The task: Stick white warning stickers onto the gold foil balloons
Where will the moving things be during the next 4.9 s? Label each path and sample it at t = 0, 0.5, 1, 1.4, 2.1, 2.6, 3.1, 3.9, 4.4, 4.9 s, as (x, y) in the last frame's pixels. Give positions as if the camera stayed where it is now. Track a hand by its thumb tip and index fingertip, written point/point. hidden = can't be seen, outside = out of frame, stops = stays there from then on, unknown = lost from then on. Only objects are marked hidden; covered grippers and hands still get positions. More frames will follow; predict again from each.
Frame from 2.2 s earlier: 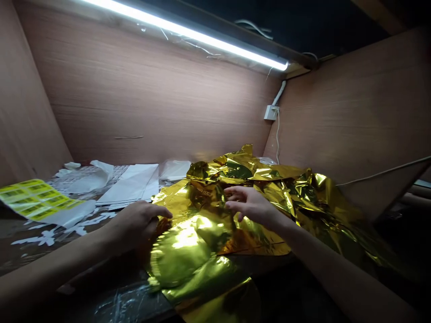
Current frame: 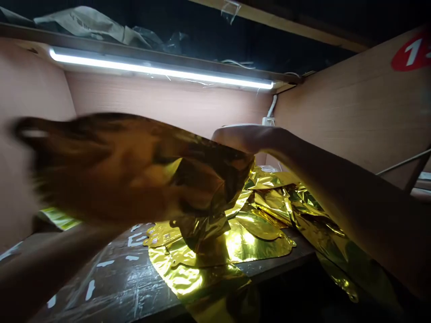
gold foil balloon: (178, 179) (206, 205) (204, 212) (210, 213) (203, 207) (191, 227) (191, 233) stops
right hand: (212, 156)/(210, 154) (235, 191)/(213, 173) (205, 244)/(218, 192) (244, 188)/(238, 191) (241, 179)/(236, 183) (199, 221)/(196, 220) (199, 239)/(189, 230) (207, 244)/(186, 235) (201, 250)/(188, 235) (199, 250)/(189, 235)

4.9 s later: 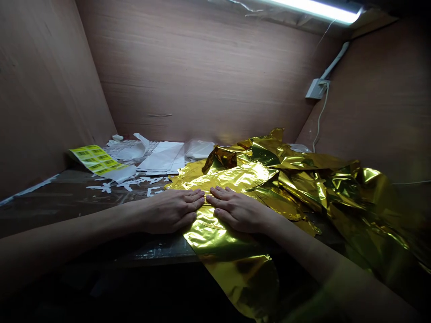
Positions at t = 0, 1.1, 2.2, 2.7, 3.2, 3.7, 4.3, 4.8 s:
gold foil balloon: (206, 197) (204, 191) (221, 184) (217, 184) (219, 188) (213, 186) (213, 188) (201, 190)
left hand: (197, 215)/(211, 204) (170, 197)/(175, 193) (194, 186)/(201, 188) (198, 202)/(202, 206) (198, 205)/(201, 210) (197, 205)/(198, 210) (196, 202)/(195, 211) (187, 199)/(192, 197)
right hand: (214, 213)/(205, 197) (214, 213)/(204, 198) (222, 201)/(228, 214) (235, 174)/(237, 173) (239, 178)/(241, 181) (231, 186)/(216, 184) (230, 194)/(219, 194) (213, 194)/(204, 190)

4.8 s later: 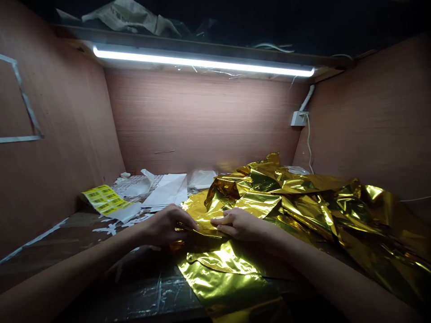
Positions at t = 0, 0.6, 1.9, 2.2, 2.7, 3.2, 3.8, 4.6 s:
gold foil balloon: (207, 224) (220, 218) (231, 213) (232, 216) (225, 219) (218, 223) (216, 219) (222, 203)
left hand: (194, 235)/(199, 233) (220, 216)/(207, 220) (226, 221)/(229, 228) (228, 232)/(235, 233) (226, 235)/(222, 244) (218, 231)/(215, 237) (209, 224)/(206, 226) unknown
right hand: (219, 228)/(211, 224) (226, 226)/(220, 225) (234, 217)/(239, 209) (237, 215)/(234, 209) (228, 227)/(215, 226) (228, 235)/(215, 234) (214, 221)/(210, 219) (223, 205)/(220, 201)

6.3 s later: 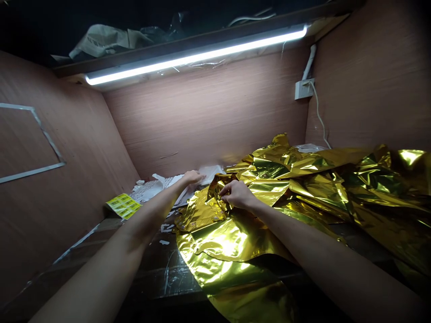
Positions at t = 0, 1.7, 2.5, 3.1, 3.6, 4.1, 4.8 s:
gold foil balloon: (222, 195) (222, 196) (221, 195) (221, 196) (221, 198) (219, 198) (203, 199)
white rectangular card: (176, 184) (176, 184) (176, 184) (178, 188) (169, 188) (175, 185) (189, 179)
left hand: (204, 178)/(201, 177) (189, 184)/(186, 184) (213, 175)/(211, 172) (175, 194)/(164, 195) (159, 190)/(156, 193) unknown
right hand: (223, 199)/(219, 195) (223, 199)/(218, 197) (223, 199)/(218, 197) (221, 200)/(217, 198) (223, 201)/(221, 199) (218, 200)/(218, 195) (203, 206)/(203, 197)

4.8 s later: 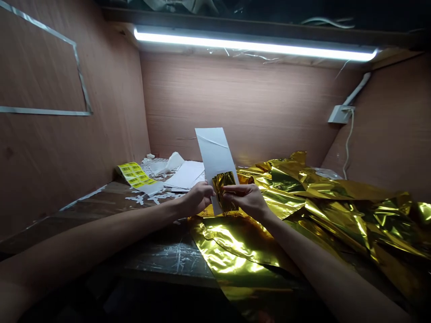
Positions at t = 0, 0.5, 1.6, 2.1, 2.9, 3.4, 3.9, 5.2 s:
gold foil balloon: (224, 190) (223, 191) (225, 194) (220, 193) (223, 199) (222, 201) (229, 195) (234, 192)
white rectangular card: (217, 166) (223, 166) (229, 176) (218, 175) (221, 207) (219, 211) (226, 208) (226, 208)
left hand: (220, 195)/(226, 188) (226, 193)/(229, 190) (226, 195)/(228, 192) (224, 193)/(227, 189) (213, 200)/(217, 197) (209, 200)/(216, 200) (201, 195)/(203, 196) (198, 200)/(199, 204)
right hand: (223, 196)/(222, 188) (230, 186)/(236, 168) (235, 193)/(242, 161) (219, 221)/(215, 203) (234, 198)/(221, 182) (233, 203)/(227, 202) (249, 188)/(250, 184) (255, 181)/(257, 180)

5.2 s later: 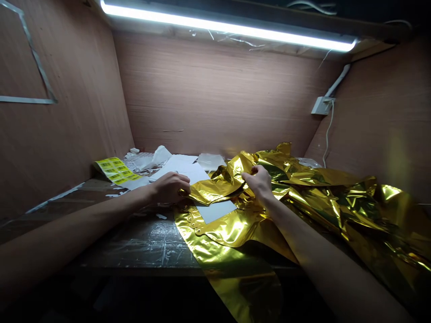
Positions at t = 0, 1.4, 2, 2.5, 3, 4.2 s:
right hand: (241, 173)/(243, 172) (249, 185)/(259, 172) (245, 181)/(255, 170) (245, 174)/(259, 164) (230, 177)/(231, 175) (217, 188)/(226, 184)

